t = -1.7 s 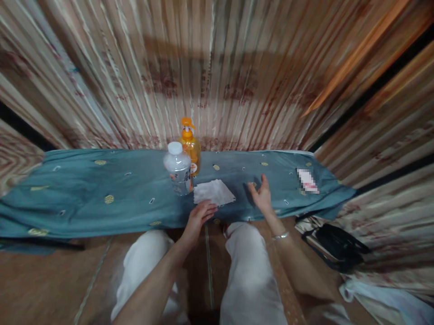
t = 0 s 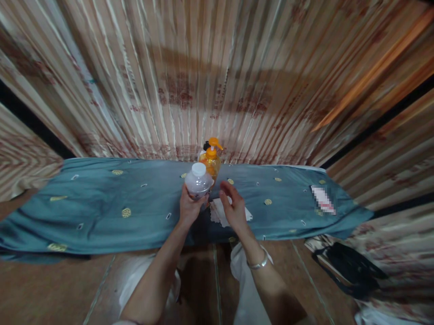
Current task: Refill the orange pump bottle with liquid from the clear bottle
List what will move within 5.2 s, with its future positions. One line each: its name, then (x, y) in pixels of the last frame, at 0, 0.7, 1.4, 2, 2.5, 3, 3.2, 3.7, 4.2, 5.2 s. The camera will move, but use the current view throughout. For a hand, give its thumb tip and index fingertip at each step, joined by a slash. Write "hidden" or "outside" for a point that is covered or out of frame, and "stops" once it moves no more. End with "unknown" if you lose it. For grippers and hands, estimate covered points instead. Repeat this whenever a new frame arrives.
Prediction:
clear plastic bottle: (199, 186) (187, 186) (188, 187) (186, 190) (186, 190) (187, 186) stops
white bottle cap: (199, 169) (187, 169) (189, 170) (188, 170) (188, 170) (187, 167) (189, 167) (190, 166) stops
left hand: (208, 195)/(194, 183) (197, 196)/(183, 186) (201, 196)/(170, 176) (222, 210)/(204, 190) (221, 209)/(213, 189) (197, 193)/(177, 177) (198, 193)/(180, 177) stops
right hand: (220, 194)/(220, 185) (213, 170)/(218, 160) (210, 165)/(220, 151) (217, 171)/(226, 159) (198, 173)/(197, 164) (170, 173)/(188, 169) (174, 171)/(192, 168) (185, 173)/(194, 171) (185, 175)/(192, 166) unknown

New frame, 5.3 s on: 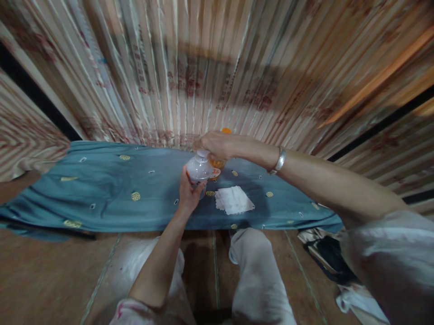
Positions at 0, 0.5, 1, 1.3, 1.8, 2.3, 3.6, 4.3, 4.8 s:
white bottle cap: (202, 150) (219, 199) (209, 202) stops
orange bottle: (216, 165) (216, 165) (216, 165) (216, 165) (221, 158) (249, 159) (266, 192) (258, 190) (257, 191)
orange pump head with tube: (226, 132) (226, 132) (226, 132) (226, 132) (226, 137) (273, 131) (299, 150) (287, 150) (288, 150)
left hand: (206, 180)/(190, 165) (207, 183)/(185, 164) (191, 187)/(179, 181) (212, 198)/(210, 200) (223, 193)/(225, 185) (230, 192)/(220, 175) (256, 217)/(247, 198) (251, 213)/(241, 193) (249, 214)/(240, 194)
right hand: (208, 155)/(198, 154) (213, 202)/(213, 194) (205, 208)/(206, 196) (220, 181)/(229, 168) (209, 167)/(223, 152) (236, 165)/(245, 160) (268, 161)/(261, 162) (264, 159)/(262, 163) (265, 160)/(263, 163)

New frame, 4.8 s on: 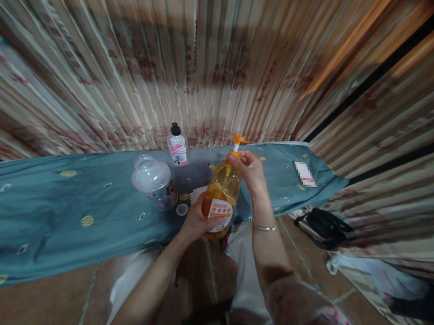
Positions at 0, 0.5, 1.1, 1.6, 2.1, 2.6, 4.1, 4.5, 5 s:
right hand: (230, 156)/(233, 157) (228, 158)/(232, 157) (232, 157)/(232, 158) (233, 156)/(227, 159) (234, 154)/(227, 157) (232, 154)/(228, 158) (228, 158)/(228, 160) (230, 158)/(227, 159) (229, 159)/(224, 160)

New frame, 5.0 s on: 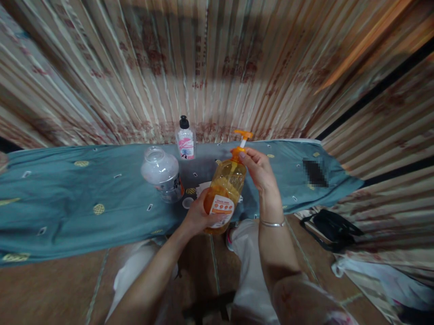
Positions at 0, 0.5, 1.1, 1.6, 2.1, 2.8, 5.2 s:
orange bottle: (224, 195) (226, 195) (220, 199) hidden hidden (211, 198) (220, 189)
orange pump head with tube: (242, 145) (272, 134) (350, 132) (364, 134) (371, 136) (228, 150) hidden
left hand: (227, 216)/(217, 191) (226, 220)/(217, 193) (220, 224)/(213, 198) unknown
right hand: (239, 153)/(233, 154) (267, 141)/(259, 141) (344, 140)/(329, 140) (352, 139)/(329, 151) (367, 141)/(341, 155) (232, 152)/(230, 144) (226, 172)/(216, 178)

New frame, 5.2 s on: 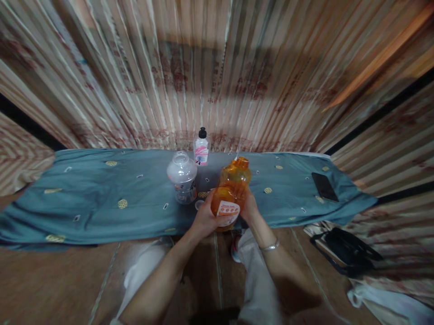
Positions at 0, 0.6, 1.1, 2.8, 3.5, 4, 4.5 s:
orange bottle: (231, 192) (224, 188) (229, 186) (291, 177) (254, 177) (248, 177) (254, 174)
left hand: (233, 218)/(223, 191) (228, 212)/(215, 188) (229, 210)/(214, 183) unknown
right hand: (238, 178)/(228, 182) (249, 179)/(224, 184) (225, 213)/(222, 189) (275, 184)/(276, 183) (242, 190)/(252, 182) (239, 190)/(249, 182) (243, 183)/(256, 179)

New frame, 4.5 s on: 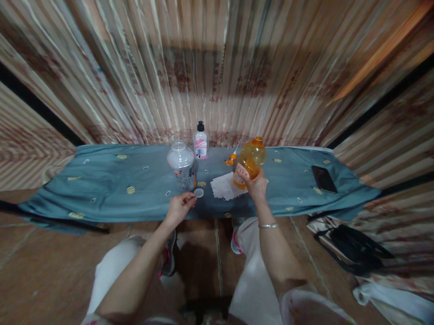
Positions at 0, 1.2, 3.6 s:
clear plastic bottle: (182, 165) (183, 163) (196, 179)
orange bottle: (249, 164) (242, 166) (229, 162)
left hand: (198, 197)/(194, 198) (193, 185)/(180, 175) (196, 208)/(187, 178)
right hand: (239, 173)/(252, 170) (234, 176)/(245, 172) (185, 179)/(208, 153)

